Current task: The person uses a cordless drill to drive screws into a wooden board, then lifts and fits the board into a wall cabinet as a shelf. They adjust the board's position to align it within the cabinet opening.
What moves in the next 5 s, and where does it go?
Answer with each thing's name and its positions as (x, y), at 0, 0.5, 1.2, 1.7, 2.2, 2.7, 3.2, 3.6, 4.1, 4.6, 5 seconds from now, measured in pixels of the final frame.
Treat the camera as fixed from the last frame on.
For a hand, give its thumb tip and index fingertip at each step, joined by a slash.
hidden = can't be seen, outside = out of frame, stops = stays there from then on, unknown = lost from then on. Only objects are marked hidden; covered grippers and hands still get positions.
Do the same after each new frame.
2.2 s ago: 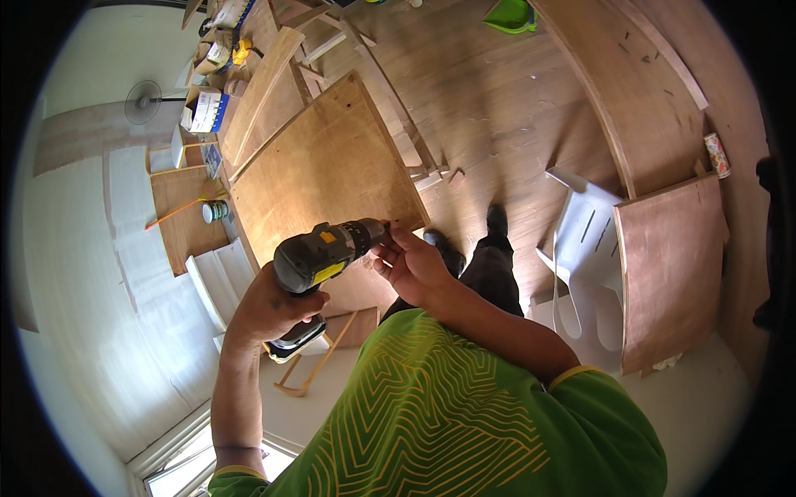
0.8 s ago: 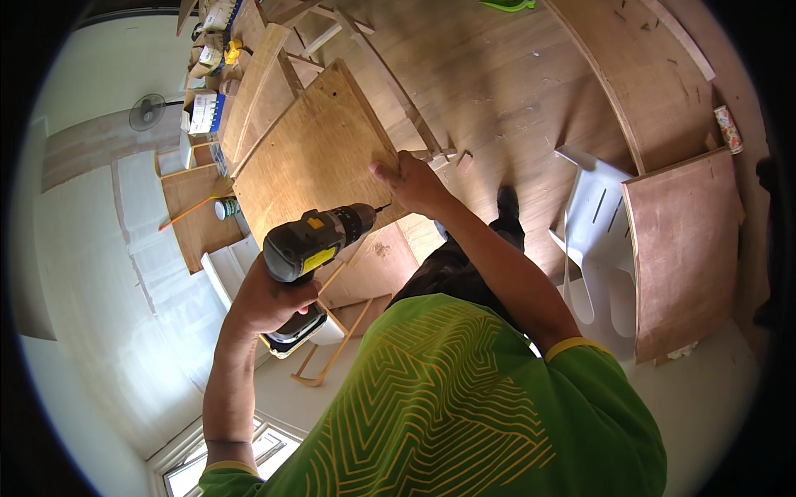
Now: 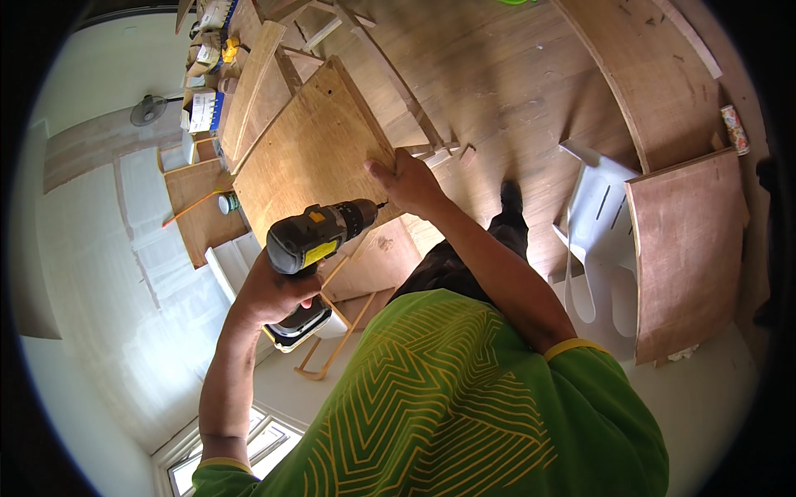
black and yellow cordless drill: (311, 237) (313, 236) (275, 262) (273, 312) (275, 295) (602, 293) (732, 222) (740, 211) (743, 218) (743, 215) (744, 226)
thick rectangular plywood board: (317, 152) (317, 152) (317, 152) (317, 152) (317, 152) (317, 152) (317, 152) (317, 152) (324, 173) (320, 172) (324, 179)
left hand: (321, 283)/(321, 253) (323, 282)/(323, 251) (308, 296)/(297, 275) (302, 327)/(289, 306) (309, 291)/(281, 231) (592, 267)/(642, 266) (493, 226)/(484, 207) (346, 242)/(371, 235) (329, 227)/(345, 209) (341, 224)/(349, 204) (351, 234)/(361, 210)
right hand: (366, 163)/(392, 168) (363, 165)/(388, 168) (369, 161)/(394, 165) (395, 191)/(404, 152) (420, 214)/(409, 177) (638, 262)/(639, 238) (739, 261)/(734, 246) (752, 222)/(748, 212) unknown

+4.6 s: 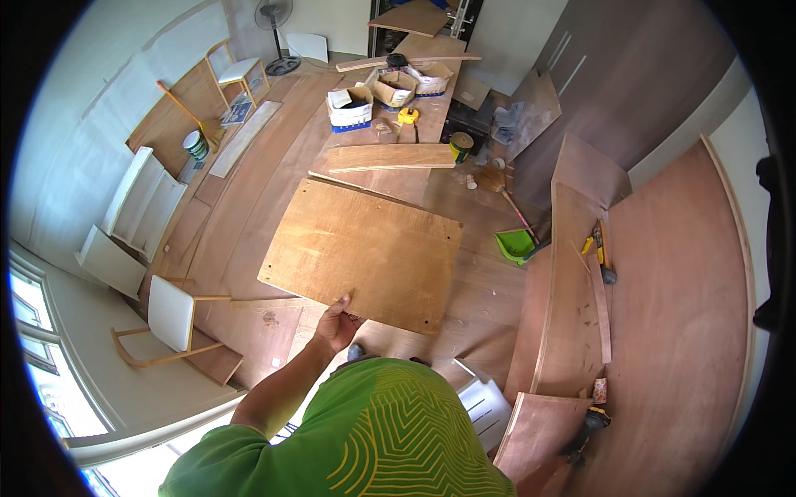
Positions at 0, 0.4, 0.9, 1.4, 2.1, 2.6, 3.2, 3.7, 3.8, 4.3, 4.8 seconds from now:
thick rectangular plywood board: (363, 252) (360, 259) (361, 279) (371, 281) (464, 262) (547, 238) (603, 195) (597, 263) (597, 272) (603, 274) (586, 224)
left hand: (346, 297)/(352, 289) (353, 312)/(362, 301) (340, 335)/(358, 326) (257, 292)/(275, 279) (330, 220)/(341, 202) (505, 182)/(502, 164) (583, 161)/(557, 130) (579, 332)/(604, 330) (568, 344)/(594, 340) (560, 246)/(570, 251) (551, 228)/(551, 212)
right hand: (572, 426)/(576, 429) (568, 402)/(574, 399) (450, 314)/(456, 303) (437, 312)/(454, 303) (520, 331)/(533, 317) (545, 324)/(542, 312) (581, 289)/(588, 280) (618, 324)/(610, 303) (610, 339)/(606, 315) (627, 370)/(625, 342) (629, 306)/(646, 298)

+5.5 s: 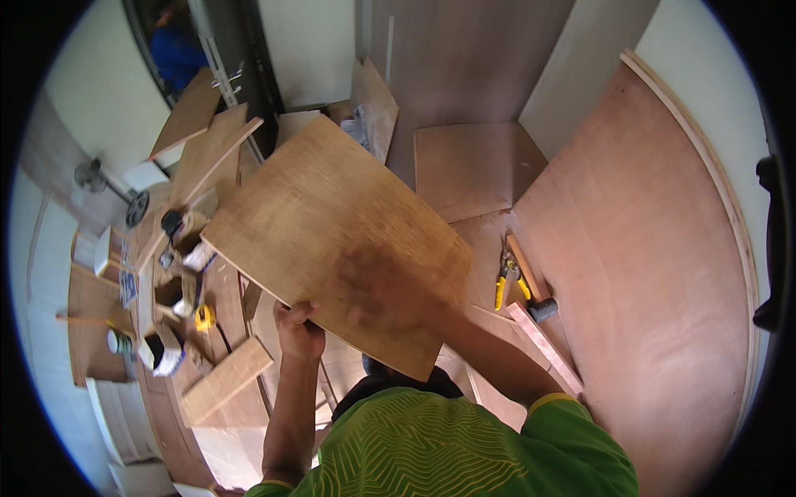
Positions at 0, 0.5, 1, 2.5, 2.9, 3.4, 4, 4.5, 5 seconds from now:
thick rectangular plywood board: (338, 242) (382, 166) (430, 101) (487, 12) outside outside outside stops
left hand: (314, 310)/(305, 276) (337, 196)/(337, 176) (342, 104)/(353, 90) outside outside outside outside outside outside
right hand: (416, 237)/(425, 216) (495, 180)/(506, 167) (521, 135)/(535, 122) (597, 73)/(594, 65) (636, 13)/(623, 7) (633, 2)/(631, 22) (623, 23)/(618, 39) (625, 38)/(624, 49) (600, 56)/(616, 26)

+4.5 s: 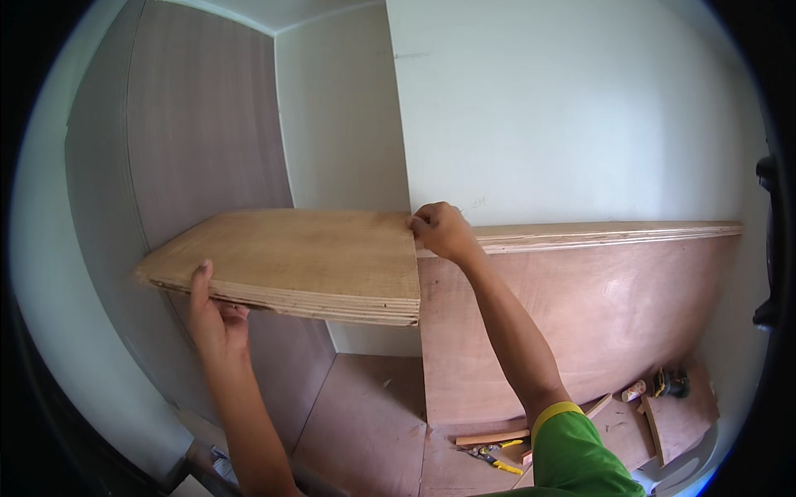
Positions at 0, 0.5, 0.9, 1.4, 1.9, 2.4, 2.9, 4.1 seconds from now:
thick rectangular plywood board: (298, 255) (306, 259) (306, 246) (315, 252) (319, 254) (312, 248) (333, 231) (335, 225)
left hand: (202, 260)/(205, 259) (198, 251)/(194, 255) (211, 217)/(208, 223) (245, 243)/(244, 250) (251, 252)/(259, 253) (262, 248)/(275, 249) (276, 218)/(287, 218) (307, 218)/(313, 224)
right hand: (413, 219)/(417, 230) (418, 276)/(414, 229) (411, 251)/(406, 224) (411, 257)/(403, 236) (419, 259)/(408, 240) (373, 292)/(377, 260) (361, 242)/(366, 230) (407, 262)/(419, 232)

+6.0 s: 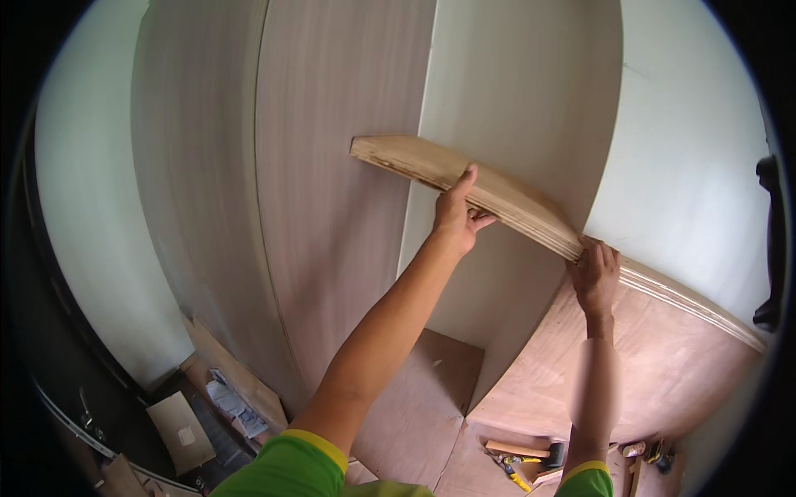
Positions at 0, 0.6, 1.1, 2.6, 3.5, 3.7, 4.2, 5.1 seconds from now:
thick rectangular plywood board: (479, 189) (479, 181) (491, 185) (447, 174) (474, 185) (474, 185) (473, 196) (493, 178)
left hand: (473, 164)/(469, 174) (449, 151)/(449, 167) (452, 152)/(451, 163) (416, 142)/(416, 144) (401, 209)/(389, 198) (367, 163)/(365, 132) (371, 178)/(381, 158) (396, 103)/(411, 87)
right hand: (571, 261)/(584, 238) (565, 259)/(579, 235) (564, 263)/(587, 224) (462, 464)/(471, 449) (557, 373)/(566, 354) (566, 305)/(593, 271) (557, 274)/(564, 251) (555, 257)/(574, 233)

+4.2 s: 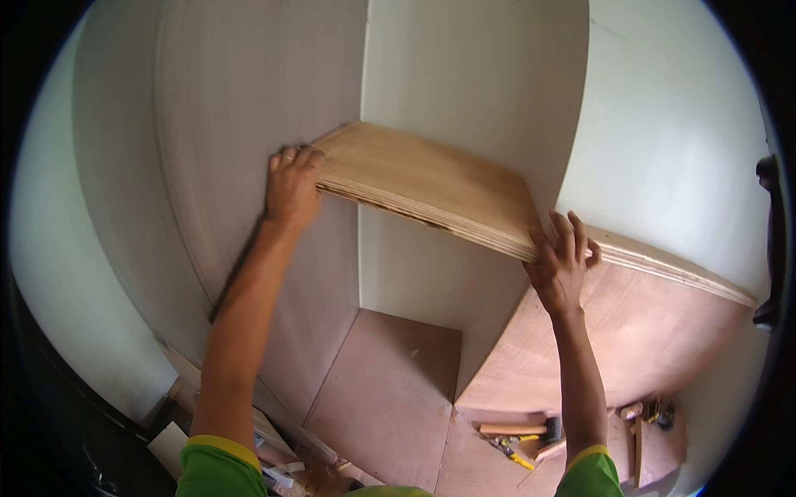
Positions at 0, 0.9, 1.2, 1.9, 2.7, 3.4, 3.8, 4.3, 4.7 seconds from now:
thick rectangular plywood board: (425, 184) (446, 162) (481, 52) outside outside outside outside (449, 93) (445, 113)
left hand: (311, 179)/(320, 156) (328, 92)/(343, 71) outside outside outside outside outside (300, 69)/(307, 42) (300, 107)/(306, 83)
right hand: (529, 258)/(535, 233) (525, 242)/(545, 215) (562, 174)/(594, 152) (629, 32)/(652, 8) (624, 17)/outside (594, 25)/(607, 2) (588, 26)/(596, 5) (570, 159)/(577, 126) (555, 189)/(562, 160)

